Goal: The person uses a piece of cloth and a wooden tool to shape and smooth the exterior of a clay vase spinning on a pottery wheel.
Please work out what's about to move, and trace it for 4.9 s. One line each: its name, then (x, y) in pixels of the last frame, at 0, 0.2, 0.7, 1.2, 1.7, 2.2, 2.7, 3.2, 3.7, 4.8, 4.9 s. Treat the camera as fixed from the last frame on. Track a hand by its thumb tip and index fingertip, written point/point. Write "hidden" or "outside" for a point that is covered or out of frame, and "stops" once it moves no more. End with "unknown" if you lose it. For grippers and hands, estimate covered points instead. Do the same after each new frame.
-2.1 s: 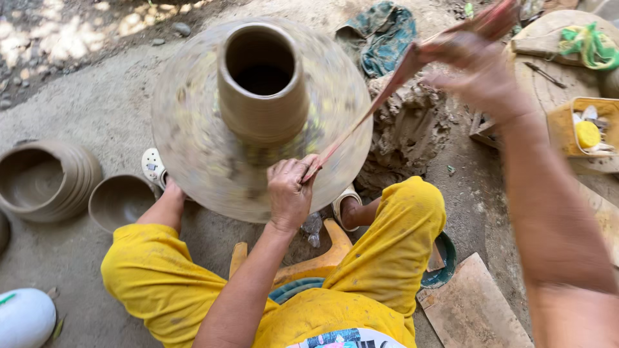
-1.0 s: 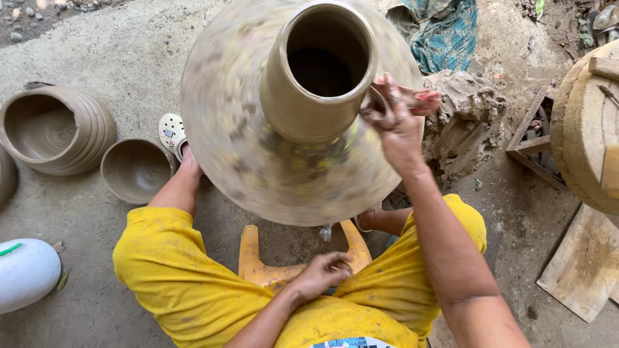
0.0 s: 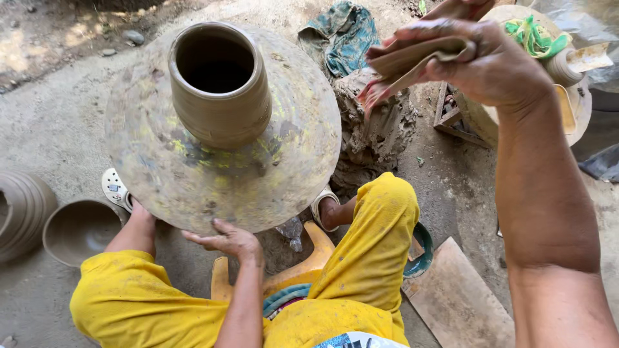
clay-stained red cloth strip: (421, 58) (397, 81) (359, 123) (397, 92) (379, 115) (354, 150) (287, 127) (269, 132) (270, 140) stops
round pottery wheel: (222, 128) (223, 125) (224, 129) (224, 129) (241, 128) (235, 128) (235, 128) (235, 128) (239, 128) (248, 137) (247, 137)
tall wet clay vase: (220, 84) (220, 84) (220, 84) (220, 84) (220, 84) (220, 84) (220, 84) (215, 74) (211, 66) stops
left hand: (217, 222)/(182, 236) (225, 221)/(186, 231) (252, 190)/(267, 212) (206, 191)/(194, 187) (235, 214)/(209, 231) (329, 220)/(304, 190) (245, 190)/(242, 194) (226, 181)/(219, 177) (157, 159)/(112, 152) (169, 178)/(184, 172) (168, 174)/(182, 167)
right hand: (420, 70)/(395, 38) (393, 100)/(367, 67) (360, 149)/(333, 116) (393, 115)/(377, 81) (366, 138)/(362, 97) (339, 187)/(318, 136) (317, 140)/(332, 73) (260, 148)/(272, 81) (262, 153)/(290, 68) stops

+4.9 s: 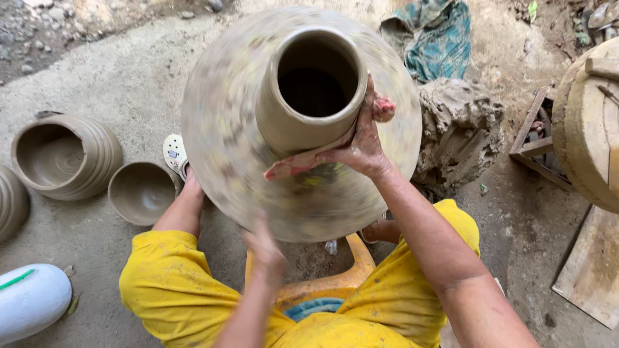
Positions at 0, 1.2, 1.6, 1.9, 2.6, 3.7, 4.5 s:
clay-stained red cloth strip: (329, 148) (328, 143) (335, 144) (332, 141) (326, 142) stops
tall wet clay vase: (312, 92) (308, 80) (314, 86) (307, 81) (311, 81) (296, 82) (306, 94)
left hand: (216, 147)/(229, 141) (291, 139)/(254, 97) (246, 157)/(248, 142) (264, 141)/(210, 84) (289, 135)/(251, 90) (282, 124)/(254, 90) (280, 127)/(255, 93)
right hand: (315, 161)/(371, 73) (316, 157)/(369, 58) (320, 159)/(370, 62) (319, 152)/(376, 57) (313, 156)/(367, 55) stops

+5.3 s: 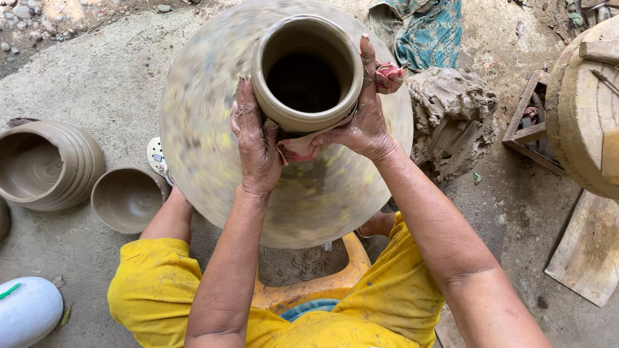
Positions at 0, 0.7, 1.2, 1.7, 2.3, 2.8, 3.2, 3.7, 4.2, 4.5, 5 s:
left hand: (274, 115)/(248, 81) (188, 126)/(132, 123) (174, 170)/(164, 167) (237, 150)/(192, 112) (282, 124)/(244, 85) (281, 116)/(244, 78) (274, 118)/(237, 83) (277, 117)/(243, 81) (275, 113)/(240, 77) (274, 116)/(237, 80) (281, 113)/(247, 79)

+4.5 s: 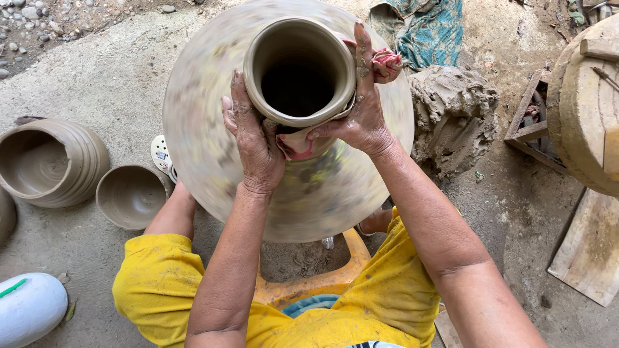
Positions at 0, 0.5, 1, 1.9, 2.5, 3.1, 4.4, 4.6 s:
left hand: (274, 112)/(238, 77) (281, 110)/(248, 77) (275, 106)/(241, 70) (288, 110)/(247, 75) (277, 106)/(238, 69) (288, 108)/(244, 72) (281, 105)/(248, 69) (282, 106)/(249, 69)
right hand: (304, 142)/(367, 31) (310, 143)/(376, 33) (306, 136)/(370, 27) (310, 143)/(370, 33) (301, 140)/(364, 27) (306, 142)/(363, 32) (304, 139)/(353, 28) (305, 140)/(354, 30)

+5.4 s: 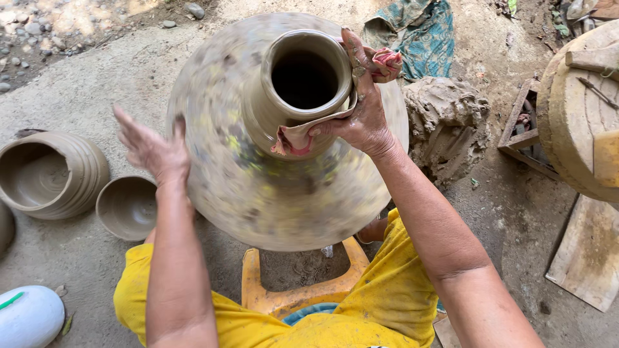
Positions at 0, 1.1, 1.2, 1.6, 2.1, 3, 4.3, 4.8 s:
clay-stained red cloth strip: (311, 130) (337, 47) (327, 58) (333, 22) (340, 8) (334, 5) (340, 9) (344, 3)
tall wet clay vase: (299, 93) (298, 109) (299, 101) (302, 105) (310, 100) (305, 101) (307, 102) (299, 94)
left hand: (190, 116)/(126, 118) (335, 267)/(330, 248) (335, 267)/(330, 248) (337, 266)/(330, 248) (336, 266)/(329, 246) (339, 275)/(332, 255) (343, 263)/(340, 250) (342, 263)/(336, 250)
right hand: (309, 140)/(350, 37) (343, 22)/(346, 12) (315, 45)/(335, 1) (319, 77)/(333, 60) (339, 61)/(344, 50) (333, 55)/(339, 46) (340, 57)/(346, 40) (343, 61)/(349, 40)

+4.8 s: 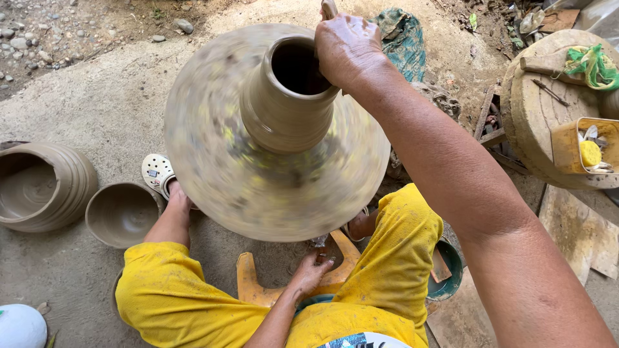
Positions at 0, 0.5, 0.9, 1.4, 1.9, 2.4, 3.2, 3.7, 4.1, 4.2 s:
clay-stained red cloth strip: (329, 14) (327, 13) (333, 14) (329, 16) (358, 50) (386, 170) (323, 125) (305, 135) stops
tall wet clay vase: (289, 95) (293, 99) (295, 94) (288, 99) (297, 103) (297, 103) (299, 87) (296, 85) (303, 82) (303, 80)
left hand: (332, 262)/(325, 250) (335, 262)/(329, 250) (212, 156)/(199, 146) (342, 274)/(340, 256) (349, 229)/(346, 207) (336, 208)/(333, 198) (281, 156)/(273, 143) (314, 247)/(314, 246) (265, 105)/(248, 86) (273, 112)/(248, 81)
right hand: (329, 64)/(334, 46) (326, 62)/(330, 49) (335, 61)/(338, 48) (329, 65)/(332, 48) (384, 38)/(392, 36) (395, 141)/(393, 125) (299, 140)/(351, 55) (294, 143)/(344, 55) (305, 143)/(349, 53) (305, 142)/(348, 52)

